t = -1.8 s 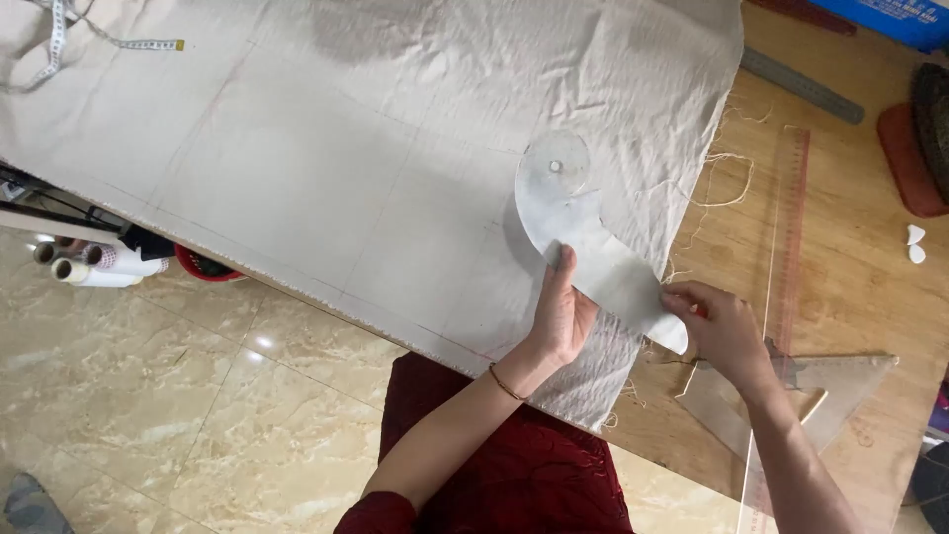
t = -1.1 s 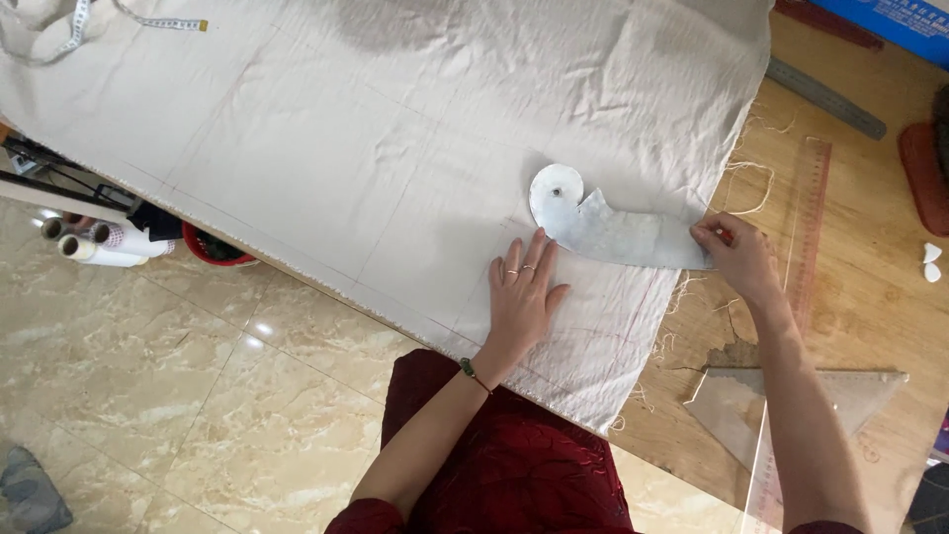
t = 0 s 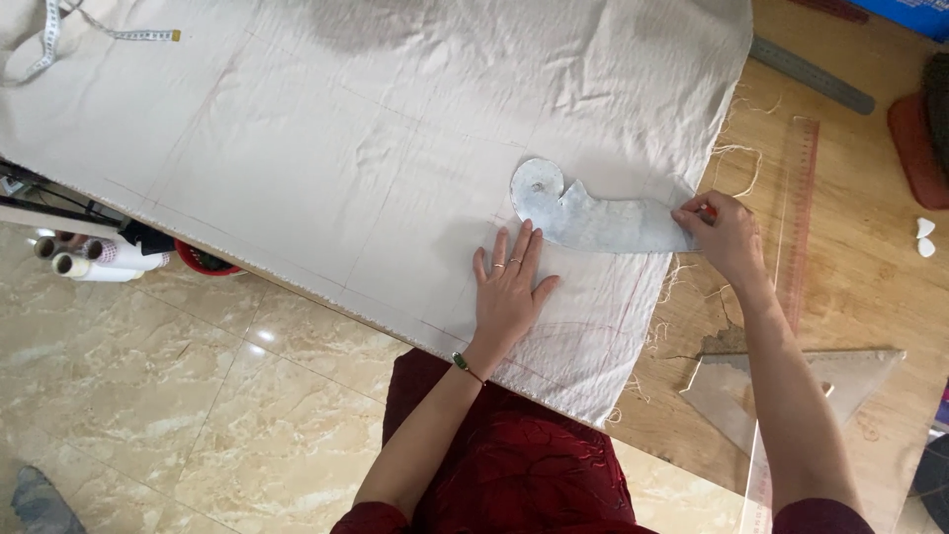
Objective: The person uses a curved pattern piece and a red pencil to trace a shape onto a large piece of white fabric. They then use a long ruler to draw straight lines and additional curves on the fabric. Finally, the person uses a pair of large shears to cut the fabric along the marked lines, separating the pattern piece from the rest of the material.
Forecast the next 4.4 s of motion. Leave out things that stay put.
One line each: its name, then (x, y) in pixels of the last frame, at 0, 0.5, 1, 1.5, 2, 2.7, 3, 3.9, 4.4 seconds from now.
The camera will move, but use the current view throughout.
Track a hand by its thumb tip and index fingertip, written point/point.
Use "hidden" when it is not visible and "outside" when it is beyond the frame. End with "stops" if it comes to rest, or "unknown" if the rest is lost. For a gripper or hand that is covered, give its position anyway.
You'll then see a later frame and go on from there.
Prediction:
red pencil: (707, 211) (709, 208) (708, 211) (708, 214) (580, 270) (504, 209) (520, 225) (496, 199) hidden
left hand: (558, 277)/(538, 234) (557, 277)/(539, 234) (559, 277)/(538, 233) (558, 278)/(539, 232) (539, 222)/(535, 227) (537, 229)/(597, 227) stops
right hand: (673, 217)/(683, 209) (676, 213)/(686, 206) (676, 217)/(688, 210) (676, 221)/(689, 211) (605, 257)/(581, 255) (482, 211)/(492, 199) (522, 240)/(521, 231) (480, 209)/(484, 192) (475, 206)/(481, 195)

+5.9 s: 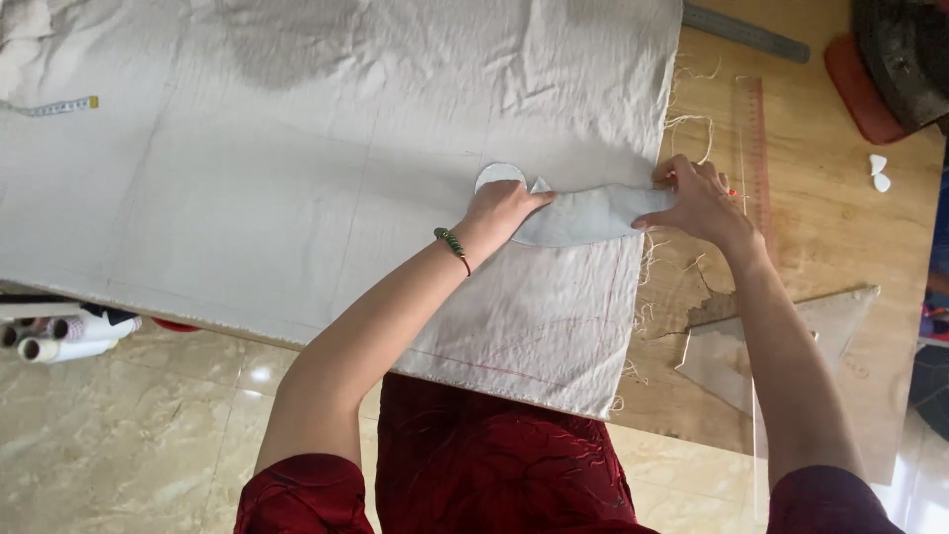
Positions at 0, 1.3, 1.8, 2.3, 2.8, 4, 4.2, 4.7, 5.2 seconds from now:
grey curved pattern template: (581, 217) (756, 126) (754, 140) stops
red pencil: (730, 191) hidden hidden hidden hidden hidden hidden (642, 395) (567, 328)
long clear ruler with red markings: (759, 282) (759, 282) (755, 286) (753, 301) (755, 297) (747, 316) (739, 312) (490, 302) (331, 322)
left hand: (524, 200)/(553, 200) (527, 355)/(503, 308) (510, 370)/(479, 323) (467, 273)/(434, 228) (420, 207)/(388, 166) (454, 240)/(424, 197) (481, 263)/(453, 216) (497, 318)/(505, 277) (306, 293)/(335, 286)
right hand: (637, 230)/(659, 184) (801, 194)/(798, 193) (750, 325)/(780, 316) (749, 346)/(779, 341) (750, 345)/(782, 342) (736, 415)/(754, 395) (742, 427)/(754, 412) (615, 403)/(622, 385) (508, 359)/(490, 328)

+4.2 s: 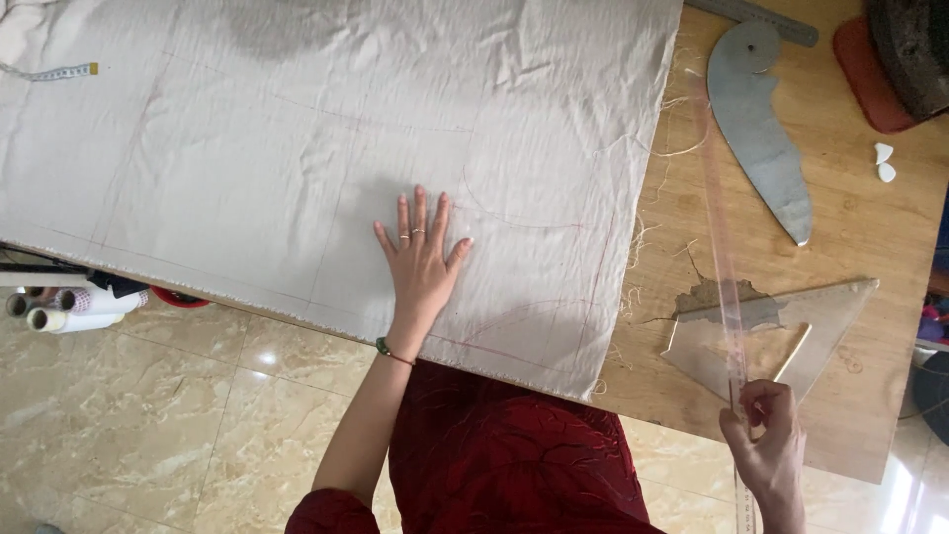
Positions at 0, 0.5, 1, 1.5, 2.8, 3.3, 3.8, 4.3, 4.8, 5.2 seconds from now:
red pencil: hidden (627, 381) (551, 309) (409, 286) (444, 79) (458, 102) (453, 108) (475, 110) (448, 109) (426, 109)
long clear ruler with red markings: (727, 297) (486, 266) (385, 292) (254, 249) (246, 125) (233, 118) (217, 114) (223, 116) (240, 109) (254, 107)
left hand: (470, 242)/(443, 194) (477, 292)/(489, 254) (290, 263)/(320, 259) (115, 216)/(143, 219) (149, 126)/(165, 135) (138, 118)/(145, 115) (134, 117)/(129, 106) (136, 118)/(132, 108) (147, 105)/(141, 91) (157, 97)/(149, 84)
right hand: (730, 418)/(743, 404) (600, 388)/(606, 370) (493, 339)/(475, 307) (362, 295)/(349, 262) (463, 53)/(461, 79) (467, 79)/(469, 101) (466, 83)/(463, 107) (487, 81)/(487, 108) (394, 106)/(405, 115) (302, 90)/(312, 99)

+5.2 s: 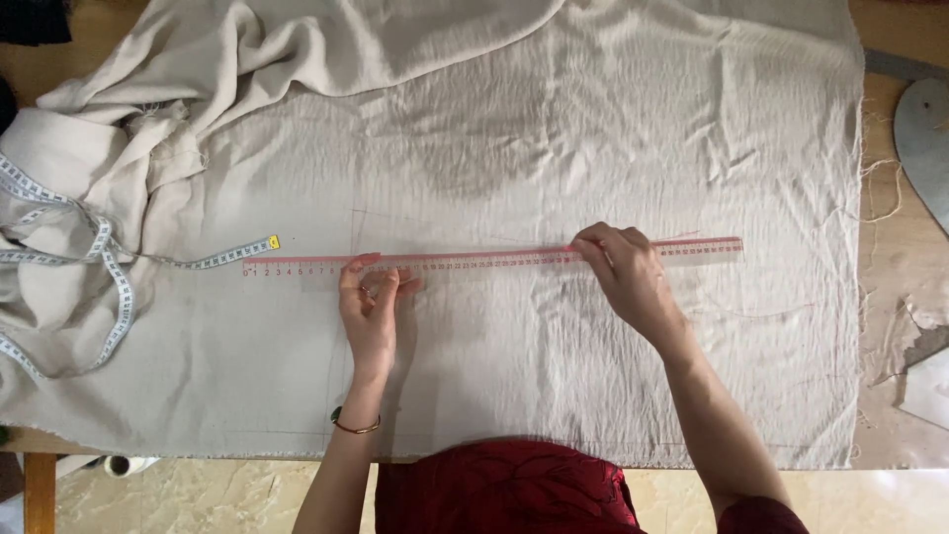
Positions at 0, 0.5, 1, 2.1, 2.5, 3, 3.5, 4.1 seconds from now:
red pencil: (679, 231) (652, 236) hidden hidden (394, 188) (489, 215) (325, 172) hidden
long clear ruler with red markings: (497, 263) (474, 260) (478, 248) (423, 233) (425, 232) (394, 231) (396, 235) (418, 293)
left hand: (391, 273)/(372, 258) (371, 269)/(351, 260) (372, 242)/(354, 229) (314, 209)/(295, 205) (314, 211)/(297, 206) (275, 203)/(259, 203) (278, 206)/(262, 207) (283, 291)/(271, 290)
right hand: (569, 244)/(574, 248) (650, 224)/(656, 237) (550, 227)/(563, 238) (490, 211)/(503, 222) (396, 171)/(392, 185) (474, 195)/(488, 211) (319, 179)/(331, 188) (766, 366)/(743, 343)

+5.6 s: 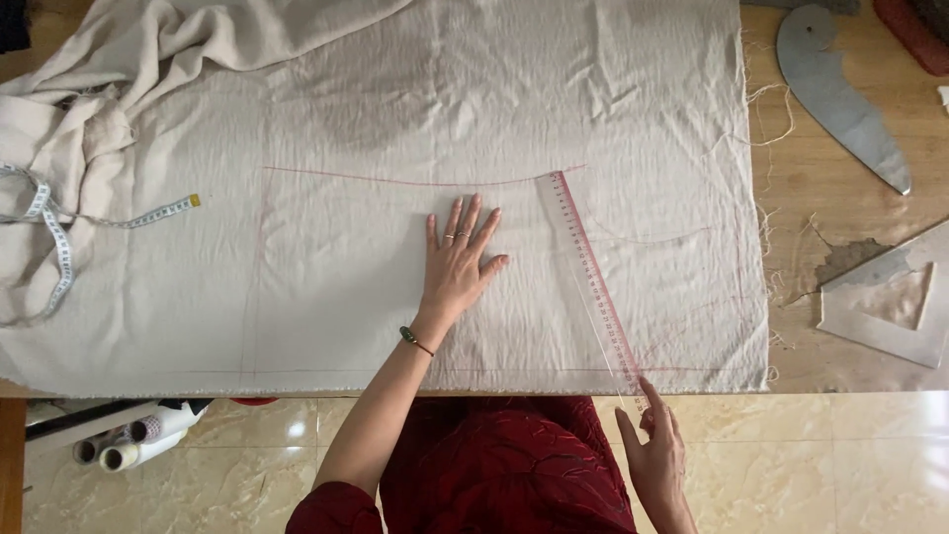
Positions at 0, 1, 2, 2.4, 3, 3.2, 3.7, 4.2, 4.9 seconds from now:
red pencil: hidden hidden hidden hidden hidden hidden (716, 218) (612, 148) (563, 138)
long clear ruler with red markings: (598, 304) (594, 314) (577, 300) (575, 296) (576, 299) (565, 281) (488, 234) (465, 205) (459, 202)
left hand: (507, 257)/(498, 210) (585, 347)/(573, 295) (575, 330)/(576, 277) (576, 331)/(575, 277) (576, 327)/(574, 275) (543, 292)/(510, 240) (399, 236)/(395, 242) (383, 223)/(369, 225) (382, 212)/(370, 210)
right hand: (619, 415)/(640, 383) (616, 433)/(623, 414) (587, 418)/(588, 407) (586, 416)/(588, 406) (591, 417)/(590, 408) (598, 416)/(600, 404) (747, 207)/(719, 192) (614, 119)/(614, 144) (554, 142)/(578, 156)

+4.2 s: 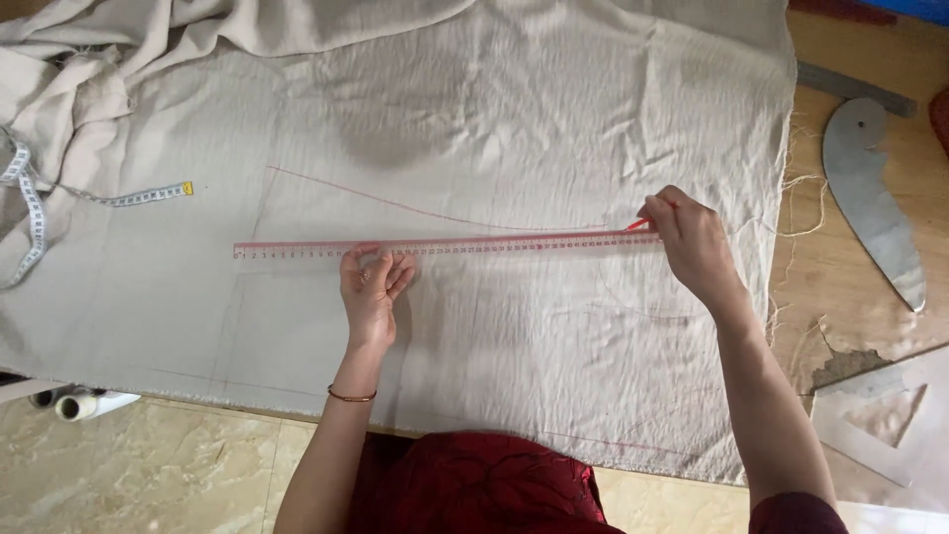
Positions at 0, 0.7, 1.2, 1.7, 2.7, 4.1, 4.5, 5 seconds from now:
red pencil: (639, 224) (591, 205) (555, 192) (607, 215) (498, 200) hidden (589, 457) hidden
long clear ruler with red markings: (474, 246) (469, 243) (467, 238) (470, 240) (466, 237) (493, 344) (471, 405) (410, 326)
left hand: (386, 253)/(371, 251) (387, 241)/(374, 236) (387, 235)/(374, 226) (388, 236)/(374, 232) (382, 224)/(369, 222) (380, 329)/(370, 328) (395, 344)/(392, 347) (364, 371)/(328, 336)
right hand: (647, 196)/(642, 219) (580, 203)/(602, 221) (552, 166)/(553, 190) (591, 197)/(611, 218) (499, 180)/(493, 194) (626, 369)/(617, 346) (510, 451)/(511, 414) (452, 452)/(464, 413)

